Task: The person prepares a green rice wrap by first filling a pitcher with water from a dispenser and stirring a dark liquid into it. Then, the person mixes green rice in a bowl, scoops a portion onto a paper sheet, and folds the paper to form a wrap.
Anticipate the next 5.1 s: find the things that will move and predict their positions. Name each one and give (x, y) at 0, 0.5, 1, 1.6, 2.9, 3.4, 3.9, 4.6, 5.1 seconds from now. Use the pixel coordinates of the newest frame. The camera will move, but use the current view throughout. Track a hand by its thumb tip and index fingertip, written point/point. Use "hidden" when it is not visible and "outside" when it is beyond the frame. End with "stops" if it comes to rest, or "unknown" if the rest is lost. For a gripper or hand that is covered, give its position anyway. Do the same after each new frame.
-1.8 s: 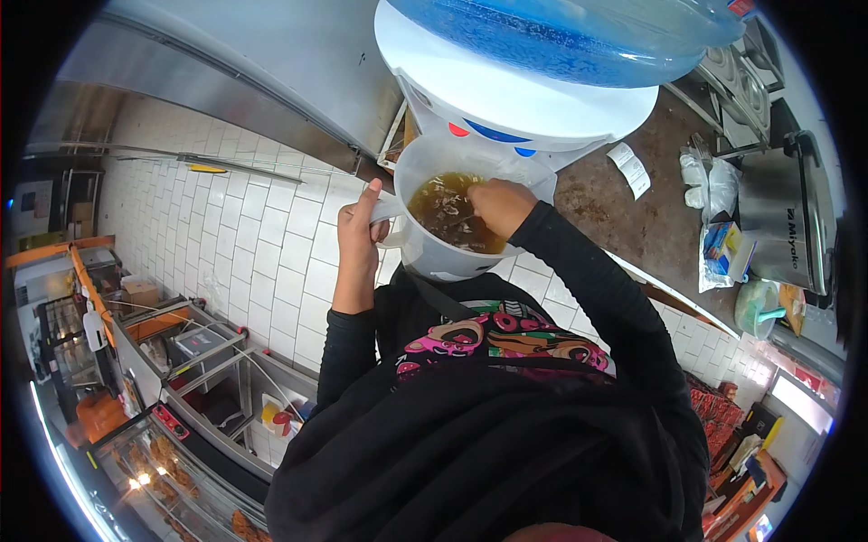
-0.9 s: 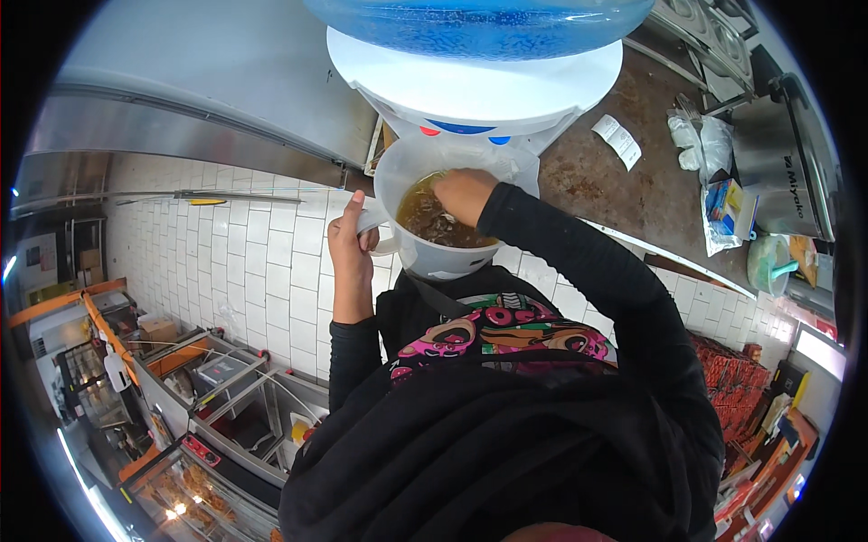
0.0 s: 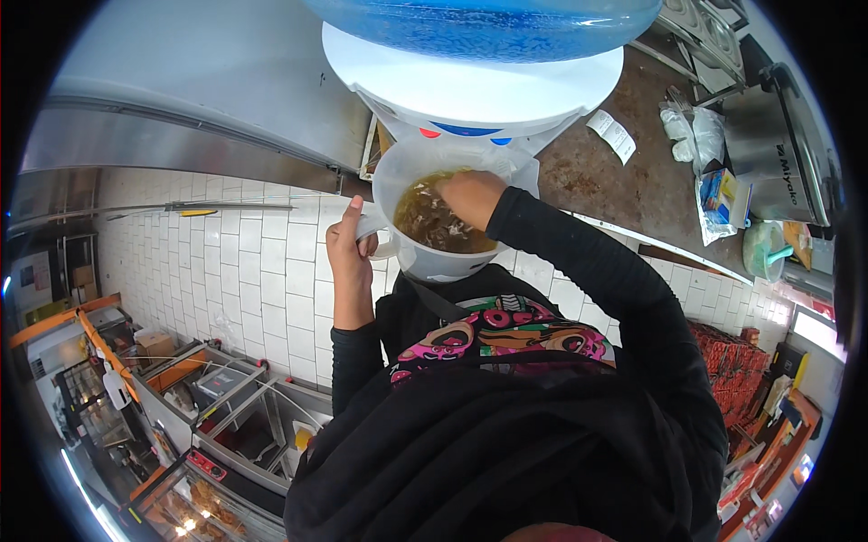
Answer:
long metal bar spoon: hidden hidden hidden hidden (442, 208) (441, 212) (474, 231) (637, 205) (575, 183)
right hand: (453, 210)/(457, 209) (461, 200)/(464, 199) (465, 214)/(474, 217) (469, 234)/(469, 231) (468, 222)/(474, 218) (464, 228)/(470, 221) (499, 209)/(507, 203) (688, 236)/(686, 241) (587, 194)/(587, 184)

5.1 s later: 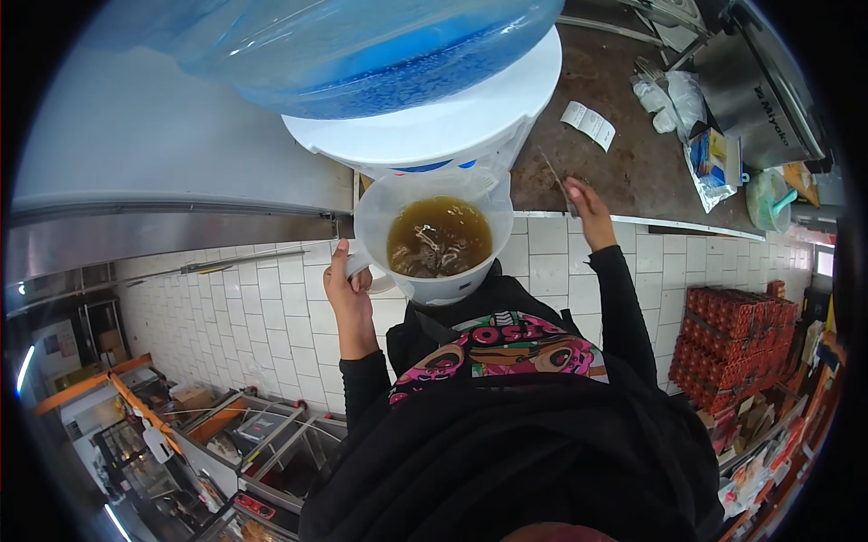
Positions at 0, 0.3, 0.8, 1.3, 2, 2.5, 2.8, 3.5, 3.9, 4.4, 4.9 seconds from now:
long metal bar spoon: (559, 183) (547, 166) stops
left hand: (340, 242)/(348, 274) (336, 244)/(345, 278) (332, 245)/(343, 279) (327, 249)/(340, 279) (324, 254)/(339, 274) stops
right hand: (573, 191)/(572, 181) (507, 238)/(510, 203) (477, 275)/(495, 184) stops

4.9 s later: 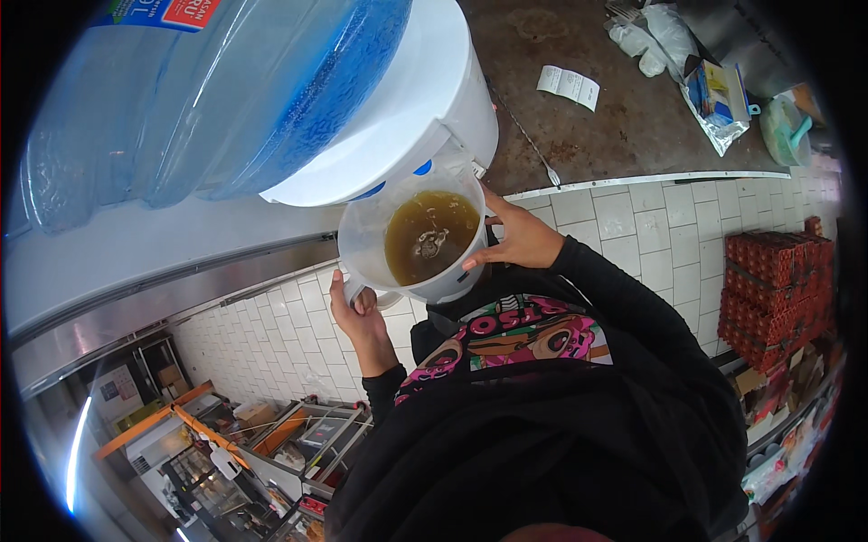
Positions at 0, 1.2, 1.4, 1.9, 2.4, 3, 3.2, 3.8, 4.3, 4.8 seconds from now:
translucent plastic pitcher: (414, 233) (415, 239) (415, 239) (414, 238) (415, 239) (414, 238) (415, 238) (414, 237) (416, 239) (412, 254)
right hand: (470, 269)/(470, 174) (442, 182)/(429, 144) (441, 179)/(429, 148) (438, 175)/(432, 152) (438, 177)/(433, 151) (437, 177)/(433, 150) (438, 177)/(434, 151) (433, 178)/(430, 145) (436, 201)/(423, 168) (381, 225)/(363, 194)

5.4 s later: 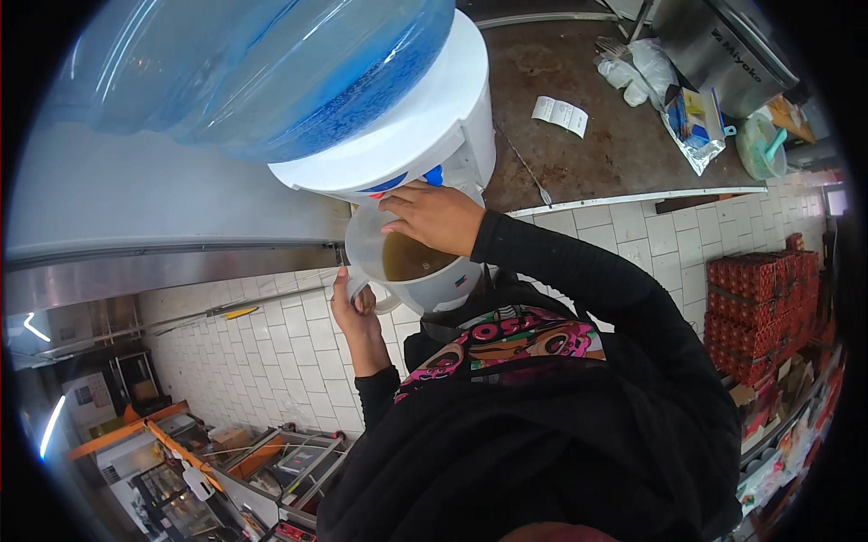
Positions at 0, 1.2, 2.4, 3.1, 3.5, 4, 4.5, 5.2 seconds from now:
translucent plastic pitcher: (414, 257) (465, 260) (673, 114) (645, 102) (649, 113) stops
left hand: (338, 271)/(353, 291) (382, 264)/(382, 295) (558, 82)/(564, 126) (540, 101)/(549, 107) (495, 166)/(477, 170) (749, 162)/(730, 156) (775, 135)/(760, 126) unknown
right hand: (390, 232)/(388, 205) (484, 322)/(490, 313) (674, 176)/(678, 169) (734, 159)/(737, 139) (799, 186)/(802, 175) (785, 164)/(781, 148) (785, 149)/(776, 143) unknown

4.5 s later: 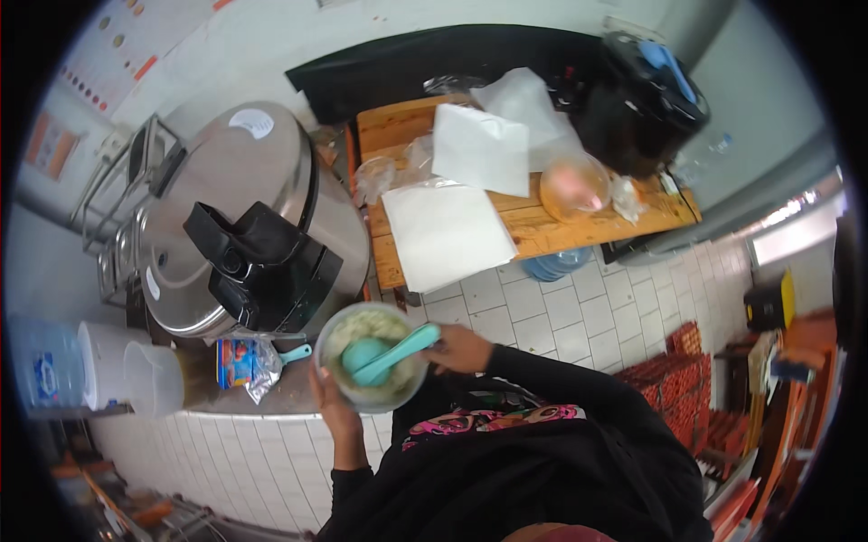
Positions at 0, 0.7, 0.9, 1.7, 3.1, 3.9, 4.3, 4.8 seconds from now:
clear plastic bowl of green rice: (372, 358) (630, 119) (607, 124) (481, 209) (468, 211) stops
teal plastic rice scoop: (380, 359) (698, 148) (633, 149) (488, 203) (475, 210) stops
silver foil pouch: (262, 371) hidden hidden (263, 369) (256, 365) (338, 361) (448, 154) (444, 168)
left hand: (320, 369)/(317, 351) (655, 116)/(573, 60) (636, 98)/(545, 76) (272, 383)/(262, 399) (278, 394)/(255, 377) (335, 426)/(331, 420) (437, 210)/(406, 208) (433, 192)/(432, 193)
right hand: (423, 354)/(420, 340) (675, 158)/(677, 132) (644, 135)/(640, 112) (518, 196)/(519, 198) (479, 265)/(479, 252) (442, 355)/(424, 357) (496, 157)/(488, 159) (491, 149)/(485, 143)

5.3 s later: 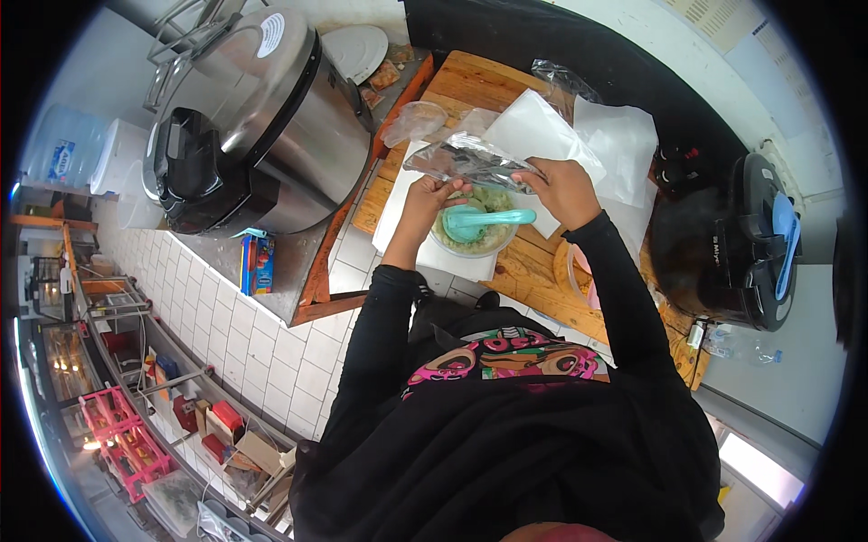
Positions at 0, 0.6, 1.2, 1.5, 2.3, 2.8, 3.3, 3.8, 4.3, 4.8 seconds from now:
teal plastic rice scoop: (476, 221) (476, 221) (476, 221) (476, 221) (466, 218) (487, 190) (495, 194) (483, 234) (469, 215) (489, 215)
silver foil pouch: (469, 163) (484, 163) (518, 160) (507, 106) (496, 97) stops
left hand: (459, 181)/(463, 181) (469, 187)/(474, 185) (388, 229)/(388, 223) (367, 247)/(367, 244) (433, 226)/(421, 213) (450, 235)/(437, 214) stops
right hand: (518, 175)/(528, 167) (525, 176)/(534, 173) (548, 179)/(534, 183) (536, 124)/(517, 125) (495, 222)/(501, 197) (522, 220)/(526, 213) (526, 221)/(532, 215) (511, 244)/(515, 239) (501, 233)/(504, 222) (517, 234)/(522, 227)

